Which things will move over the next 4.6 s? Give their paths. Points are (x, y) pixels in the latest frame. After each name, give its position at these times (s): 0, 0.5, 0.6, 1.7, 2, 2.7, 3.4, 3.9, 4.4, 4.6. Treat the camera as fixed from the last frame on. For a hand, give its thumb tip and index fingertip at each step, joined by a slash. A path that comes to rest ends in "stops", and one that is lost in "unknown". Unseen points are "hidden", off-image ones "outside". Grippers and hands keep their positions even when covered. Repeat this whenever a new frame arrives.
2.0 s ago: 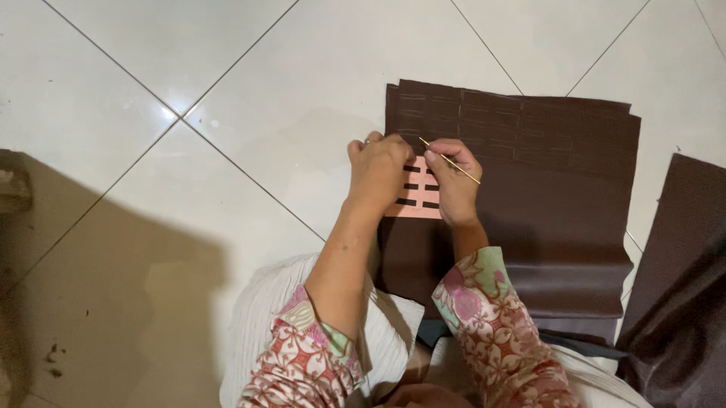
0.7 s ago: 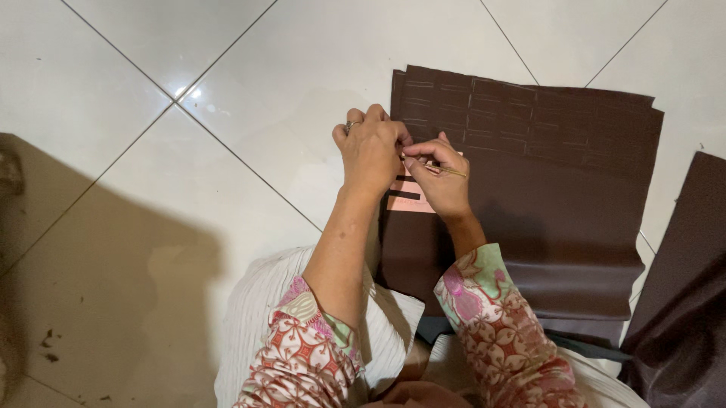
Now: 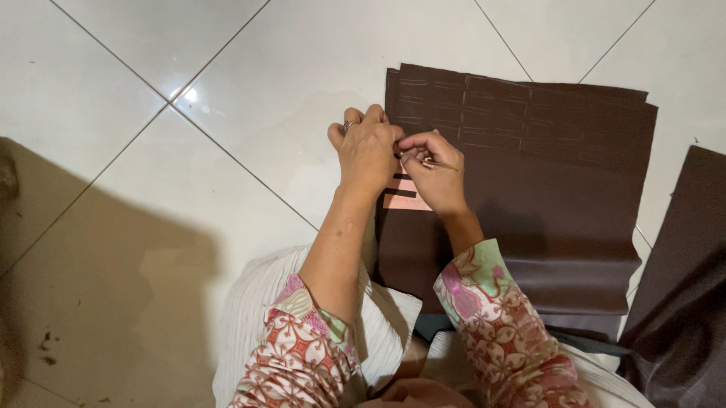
thin gold marking pen: (431, 163) (430, 175) (434, 174) (448, 174) (442, 170) (447, 167) (452, 166) (458, 167) (462, 163) (456, 160)
left hand: (394, 154)/(401, 147) (386, 173)/(397, 166) (385, 175)/(396, 168) (399, 191)/(401, 155) (399, 189)/(400, 152) (400, 186)/(398, 169) (403, 182)/(411, 153) (402, 190)/(409, 150) (401, 189)/(418, 150) (401, 179)/(419, 147)
right hand: (406, 152)/(404, 145) (414, 171)/(407, 162) (415, 171)/(408, 162) (422, 163)/(426, 157) (419, 160)/(421, 156) (430, 159)/(426, 150) (428, 159)/(430, 152) (434, 160)/(436, 150) (440, 150)/(448, 143) (435, 149)/(443, 144)

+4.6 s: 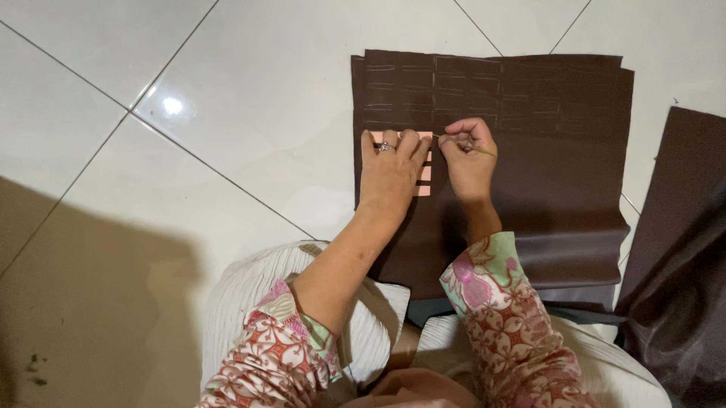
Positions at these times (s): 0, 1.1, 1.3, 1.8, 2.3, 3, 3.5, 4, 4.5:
thin gold marking pen: (465, 144) (455, 155) (449, 153) (448, 150) (457, 144) (462, 141) (467, 176) (439, 179) (438, 191)
left hand: (409, 169)/(425, 134) (399, 165)/(420, 109) (395, 163)/(414, 92) (406, 157)/(422, 99) (402, 162)/(422, 124) (402, 164)/(413, 158) (397, 148)/(408, 146) (398, 155)/(408, 153) (401, 167)/(412, 161)
right hand: (442, 135)/(450, 128) (425, 144)/(433, 136) (420, 144)/(428, 136) (422, 146)/(426, 138) (432, 142)/(430, 135) (432, 130)/(440, 123) (453, 150)/(447, 142) (425, 168)/(424, 153) (419, 173)/(423, 169)

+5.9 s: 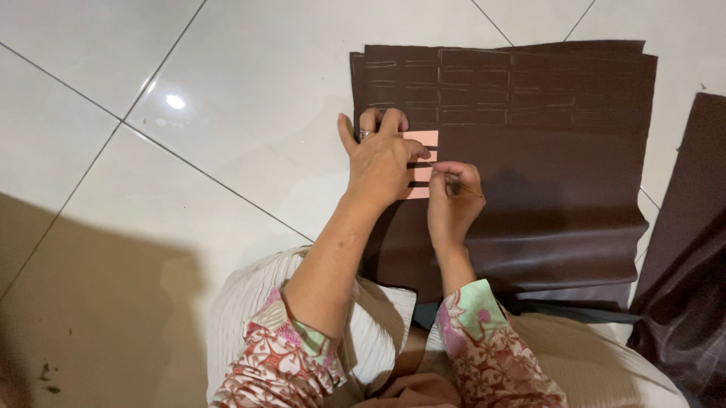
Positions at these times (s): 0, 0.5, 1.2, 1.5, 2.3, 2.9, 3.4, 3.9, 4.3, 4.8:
right hand: (439, 166)/(436, 165) (445, 163)/(447, 158) (429, 168)/(434, 160) (422, 171)/(427, 159) (428, 167)/(432, 166) (442, 167)/(446, 163) (447, 161)/(452, 163) (442, 160)/(445, 160) (443, 162)/(445, 163) (442, 166)/(443, 165)

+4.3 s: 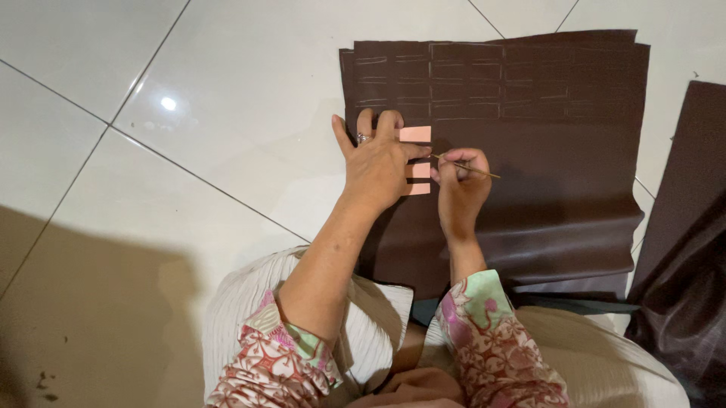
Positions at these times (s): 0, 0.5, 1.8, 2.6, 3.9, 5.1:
thin gold marking pen: (466, 167) (466, 168) (439, 172) (459, 169) (457, 169) (454, 174)
left hand: (421, 178)/(426, 156) (419, 177)/(425, 156) (414, 170)/(423, 156) (405, 171)/(421, 156) (401, 168)/(417, 153) (400, 178)/(416, 153)
right hand: (445, 150)/(447, 150) (444, 153)/(445, 152) (411, 164)/(412, 161) (437, 158)/(439, 154) (434, 157)/(435, 155) (427, 169)/(428, 165)

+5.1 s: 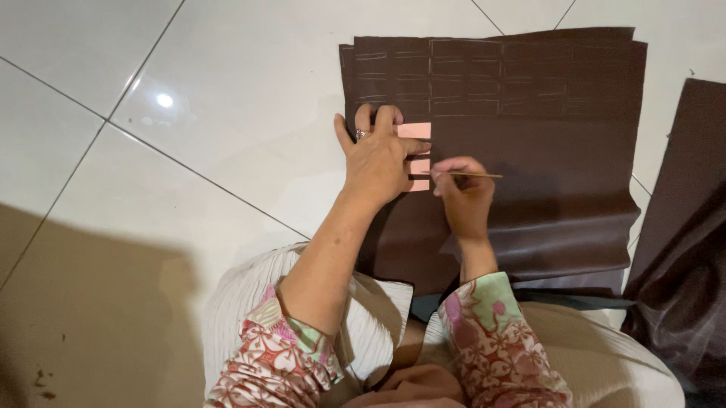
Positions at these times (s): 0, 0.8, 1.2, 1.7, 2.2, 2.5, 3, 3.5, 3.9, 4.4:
thin gold marking pen: (465, 173) (448, 181) (462, 179) (462, 176) (447, 181) (443, 181) (455, 179) (453, 174) (433, 174) (434, 176)
left hand: (410, 177)/(426, 152) (418, 178)/(428, 151) (412, 174)/(427, 151) (411, 170)/(428, 150) (420, 188)/(426, 152) (419, 186)/(425, 152) (415, 185)/(423, 154) (413, 178)/(423, 154) (390, 162)/(410, 131) (368, 155)/(376, 94)
right hand: (437, 168)/(438, 165) (422, 176)/(418, 172) (433, 171)/(429, 171) (431, 167)/(432, 166) (414, 177)/(413, 174) (415, 181)/(412, 177) (430, 174)/(426, 176) (426, 160)/(430, 158) (407, 158)/(413, 154) (406, 162)/(408, 158)

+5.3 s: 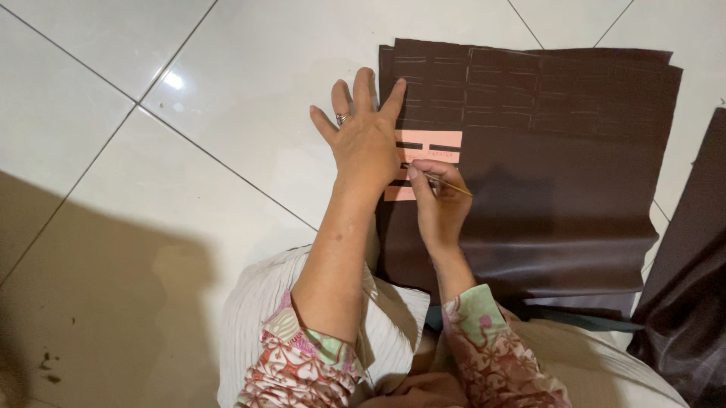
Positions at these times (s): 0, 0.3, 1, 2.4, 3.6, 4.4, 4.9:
left hand: (396, 161)/(401, 88) (398, 151)/(411, 85) (401, 154)/(414, 87) (405, 165)/(415, 90) (399, 165)/(412, 93) (402, 169)/(411, 91) (408, 181)/(406, 92)
right hand: (411, 162)/(415, 158) (412, 165)/(414, 158) (418, 165)/(415, 155) (421, 163)/(422, 158) (421, 167)/(423, 159) (415, 175)/(415, 164) (425, 174)/(421, 169)

